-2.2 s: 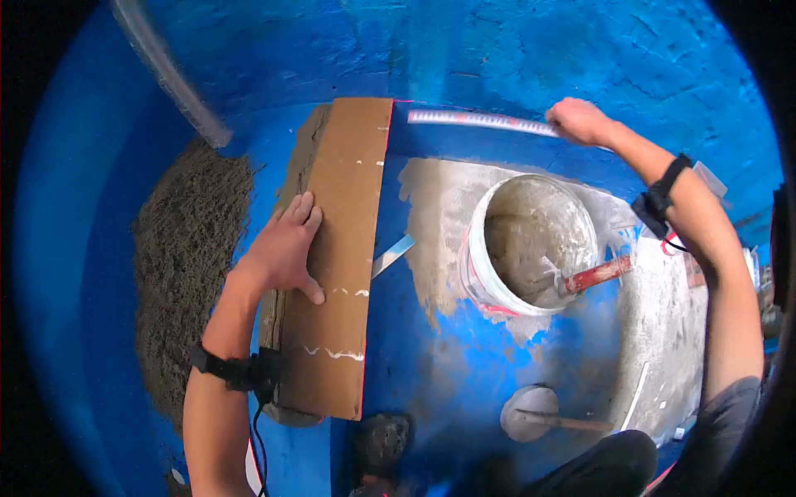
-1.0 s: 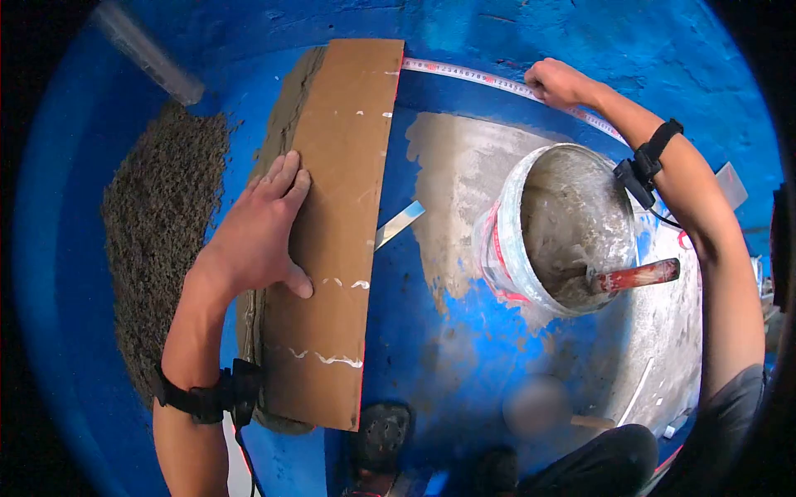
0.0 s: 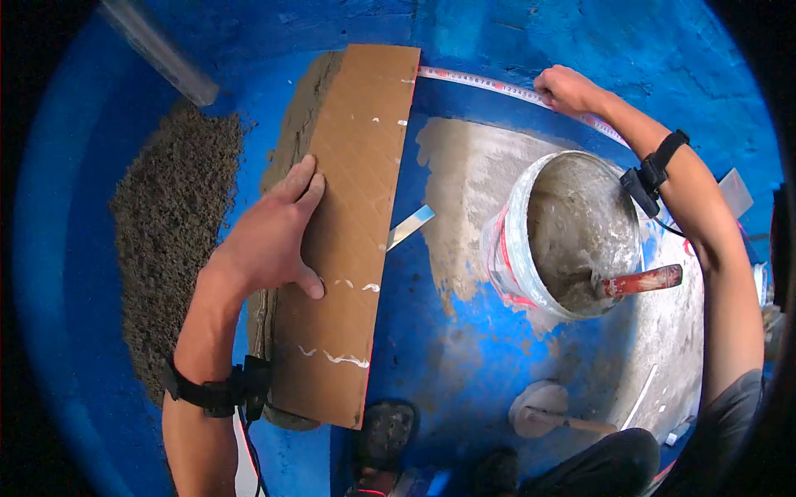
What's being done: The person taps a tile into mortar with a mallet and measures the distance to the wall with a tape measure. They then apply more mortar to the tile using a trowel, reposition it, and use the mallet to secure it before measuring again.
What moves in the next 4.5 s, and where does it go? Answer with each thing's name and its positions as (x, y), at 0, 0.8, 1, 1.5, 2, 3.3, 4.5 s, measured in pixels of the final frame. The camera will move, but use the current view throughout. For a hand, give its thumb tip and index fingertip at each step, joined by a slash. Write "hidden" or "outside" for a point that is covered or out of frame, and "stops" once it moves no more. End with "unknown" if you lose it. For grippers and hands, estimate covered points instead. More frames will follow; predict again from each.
white measuring tape strip: (532, 97) (539, 99) (540, 98) (544, 95) (540, 96) (541, 90) (597, 420)
right hand: (550, 98)/(551, 96) (550, 101)/(549, 97) (550, 98)/(549, 96) (551, 96)/(553, 92) (551, 93)/(552, 92) (551, 87)/(553, 86) (635, 414)/(636, 409)

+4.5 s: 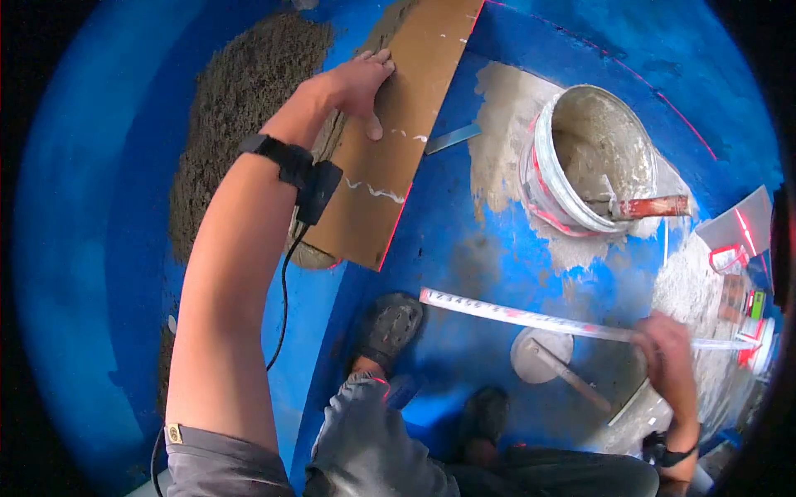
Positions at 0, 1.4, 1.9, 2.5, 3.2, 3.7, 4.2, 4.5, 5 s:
white measuring tape strip: (603, 332) hidden hidden (506, 302) (712, 339) stops
round-headed mallet with wooden handle: (557, 365) (557, 365) (557, 365) (557, 365) (557, 366) (554, 365) (553, 363) (531, 219) (390, 78)

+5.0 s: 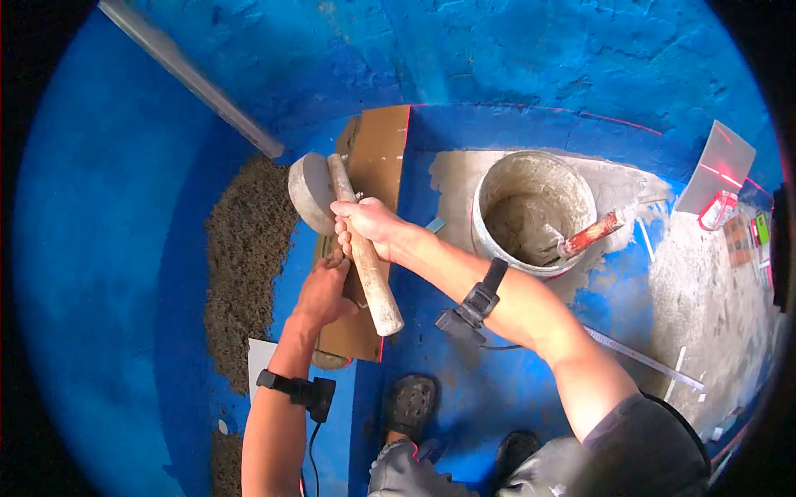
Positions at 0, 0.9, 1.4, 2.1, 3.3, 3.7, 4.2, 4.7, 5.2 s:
round-headed mallet with wooden handle: (346, 224) (350, 224) (349, 231) (447, 310) hidden hidden hidden (686, 207) (402, 258)
left hand: (350, 312)/(348, 265) (348, 315)/(348, 261) (349, 313)/(350, 261) (352, 309)/(348, 264) (186, 471)/(162, 421) outside/(221, 480) (241, 280)/(236, 272) (358, 298)/(354, 268) (340, 287)/(342, 272)
right hand: (331, 203)/(337, 218) (337, 204)/(342, 218) (337, 210)/(341, 224) (464, 343)/(478, 337) (569, 397)/(568, 384) (566, 382)/(565, 370) (600, 388)/(604, 379) (684, 291)/(678, 279) (407, 284)/(416, 291)

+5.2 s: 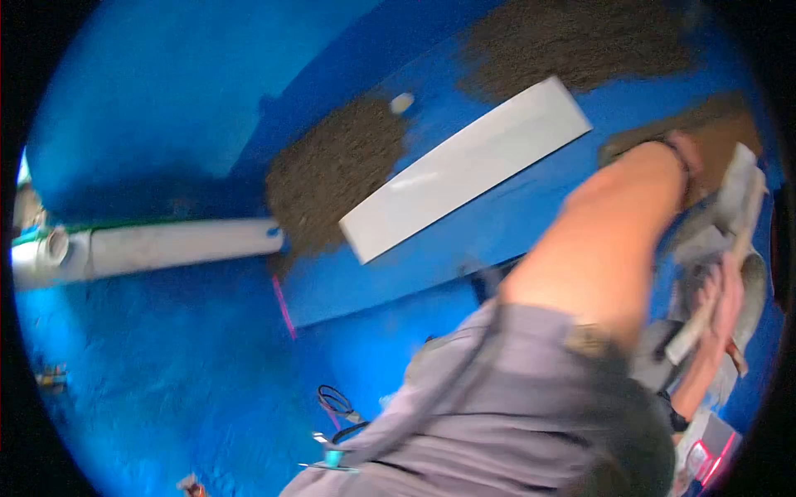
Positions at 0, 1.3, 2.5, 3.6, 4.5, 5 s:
round-headed mallet with wooden handle: (731, 236) (734, 163) (738, 170) (738, 192) (743, 179) (750, 162)
left hand: (691, 179)/(695, 171) (660, 198)/(684, 167) (662, 195)/(681, 161) (661, 192)/(691, 168) stops
right hand: (728, 256)/(722, 262) (731, 169)/(725, 178) (734, 175)/(729, 186) (737, 187)/(731, 194) (741, 178)/(735, 188) (750, 160)/(746, 169)

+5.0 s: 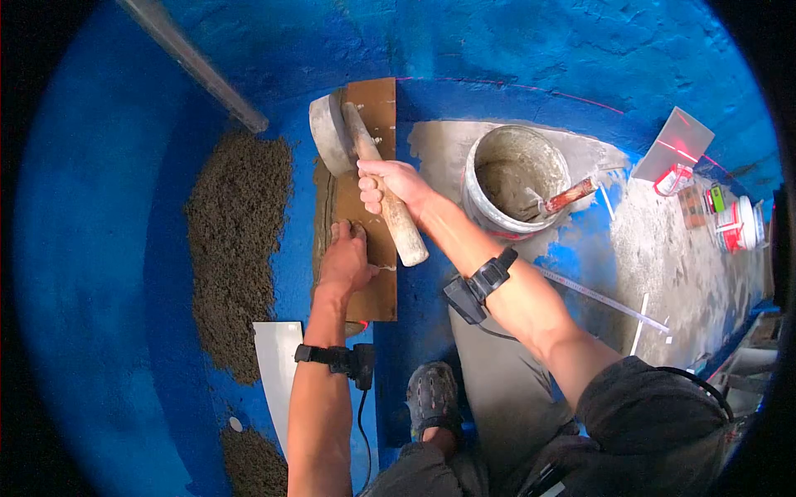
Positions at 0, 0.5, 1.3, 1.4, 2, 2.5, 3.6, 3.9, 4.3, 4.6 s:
round-headed mallet with wooden handle: (361, 162) (367, 141) (368, 135) (363, 131) (363, 120) (362, 125) (367, 99) (367, 104) (361, 107) (362, 109)
left hand: (371, 270)/(358, 231) (371, 268)/(356, 230) (375, 226)/(367, 179) (380, 223)/(370, 184) (380, 230)/(360, 179) stops
right hand: (358, 162)/(366, 172) (362, 141)/(366, 151) (361, 137)/(367, 148) (355, 132)/(361, 143) (361, 122)/(365, 133) (363, 121)/(365, 134) (373, 93)/(371, 106) (370, 97)/(369, 107) (364, 103)/(365, 115) (363, 105)/(364, 115)

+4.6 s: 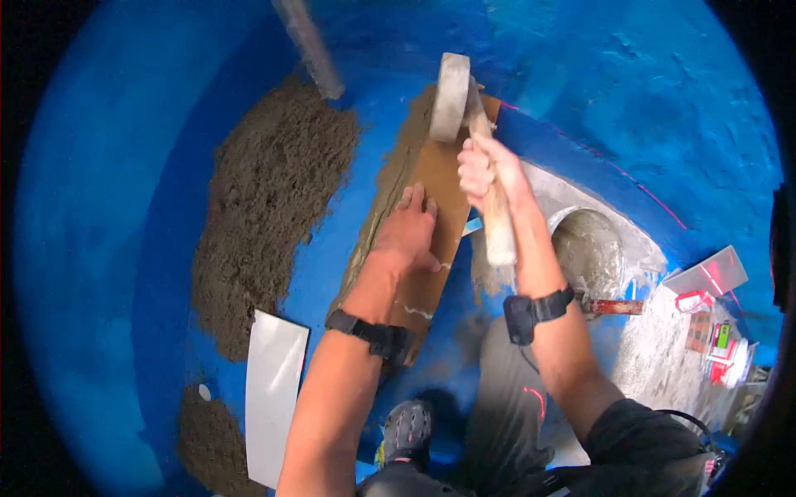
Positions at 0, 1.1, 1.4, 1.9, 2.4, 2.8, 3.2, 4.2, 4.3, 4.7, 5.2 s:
round-headed mallet with wooden handle: (473, 137) (555, 195) (607, 306) (493, 363) (545, 368) (546, 382) (554, 367) (506, 337) (490, 344) (444, 357) (438, 355)
left hand: (430, 267)/(429, 200) (426, 262)/(427, 197) (380, 279)/(381, 225) (372, 345)/(384, 289) (372, 342)/(387, 288) (371, 341)/(386, 290) (378, 323)/(388, 270) (368, 342)/(382, 283) (365, 342)/(366, 284) (353, 341)/(337, 290) (353, 340)/(336, 288)
right hand: (476, 132)/(473, 145) (564, 212)/(557, 223) (616, 336)/(602, 338) (503, 384)/(505, 396) (546, 381)/(543, 393) (544, 396)/(544, 413) (551, 384)/(549, 404) (503, 360)/(507, 375) (488, 363)/(495, 380) (450, 364)/(455, 372) (445, 364)/(447, 370)

